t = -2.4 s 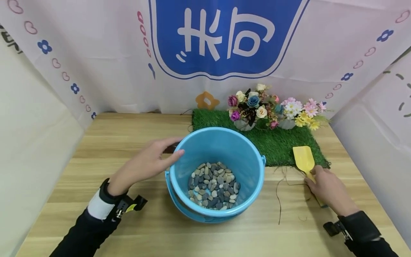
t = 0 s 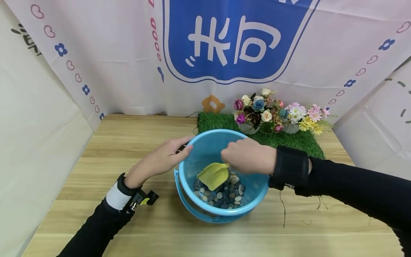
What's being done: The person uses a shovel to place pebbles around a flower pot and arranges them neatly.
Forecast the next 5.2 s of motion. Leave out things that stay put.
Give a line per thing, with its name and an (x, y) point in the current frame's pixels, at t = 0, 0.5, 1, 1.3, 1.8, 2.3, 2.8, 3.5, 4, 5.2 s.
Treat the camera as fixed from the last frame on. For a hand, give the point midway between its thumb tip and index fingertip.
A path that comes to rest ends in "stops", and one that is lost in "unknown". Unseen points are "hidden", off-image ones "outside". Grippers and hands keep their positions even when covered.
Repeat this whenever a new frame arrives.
yellow toy shovel: (216, 174) (224, 174) (221, 174) (223, 179) (223, 184) (223, 192) (219, 184) (214, 185) (218, 191) (213, 181)
right hand: (226, 165) (231, 160) (225, 155) (226, 157) (227, 166) (227, 174) (223, 166) (221, 172) (223, 176) (220, 169)

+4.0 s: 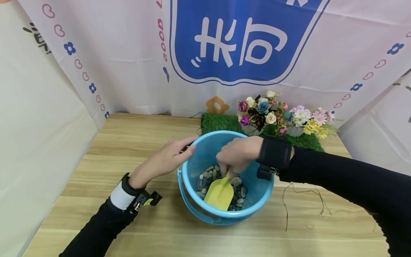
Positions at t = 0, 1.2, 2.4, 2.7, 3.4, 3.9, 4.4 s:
yellow toy shovel: (221, 191) (216, 182) (220, 184) (221, 185) (216, 188) (222, 191) (219, 183)
right hand: (227, 177) (223, 170) (226, 174) (227, 175) (221, 171) (227, 171) (220, 171)

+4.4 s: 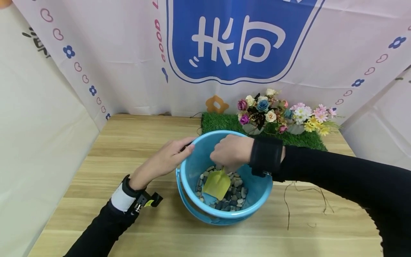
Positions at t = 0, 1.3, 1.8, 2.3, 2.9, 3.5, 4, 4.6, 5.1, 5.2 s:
yellow toy shovel: (218, 183) (218, 191) (221, 189) (219, 187) (216, 182) (220, 190) (220, 192) (221, 188) stops
left hand: (193, 143) (187, 150) stops
right hand: (220, 170) (225, 173) (227, 172) (227, 167) (216, 166) (223, 178) (223, 174) (227, 171) stops

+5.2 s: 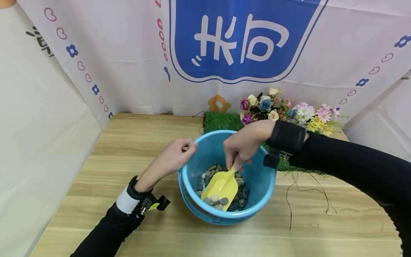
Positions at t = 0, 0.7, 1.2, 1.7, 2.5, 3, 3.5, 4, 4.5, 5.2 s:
yellow toy shovel: (223, 185) (226, 181) (228, 180) (237, 171) (280, 149) (305, 148) (323, 153) (328, 156) (328, 155) (325, 153)
small scoop of pebbles: (216, 201) (215, 196) (216, 195) (222, 183) (260, 151) (286, 144) (306, 146) (312, 149) stops
right hand: (232, 170) (237, 168) (242, 165) (250, 164) (292, 148) (316, 151) (331, 159) (334, 166) (332, 164) (329, 160)

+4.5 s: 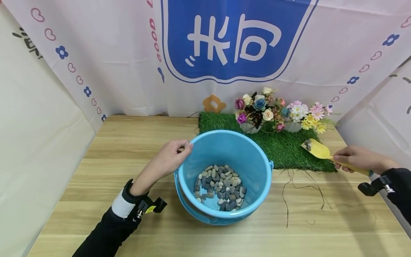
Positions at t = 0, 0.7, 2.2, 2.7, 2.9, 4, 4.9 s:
yellow toy shovel: (322, 152) (319, 150) (323, 152) (311, 144) (302, 135) (234, 155) (216, 168)
right hand: (326, 161) (323, 158) (332, 158) (322, 149) (316, 141) (246, 153) (218, 156)

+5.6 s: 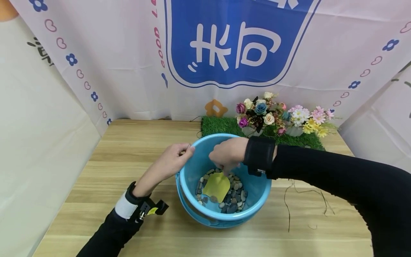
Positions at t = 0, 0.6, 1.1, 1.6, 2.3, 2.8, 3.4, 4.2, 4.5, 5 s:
yellow toy shovel: (218, 185) (216, 191) (217, 192) (216, 191) (215, 190) (214, 190) (216, 192) (217, 194) (217, 192) (218, 189)

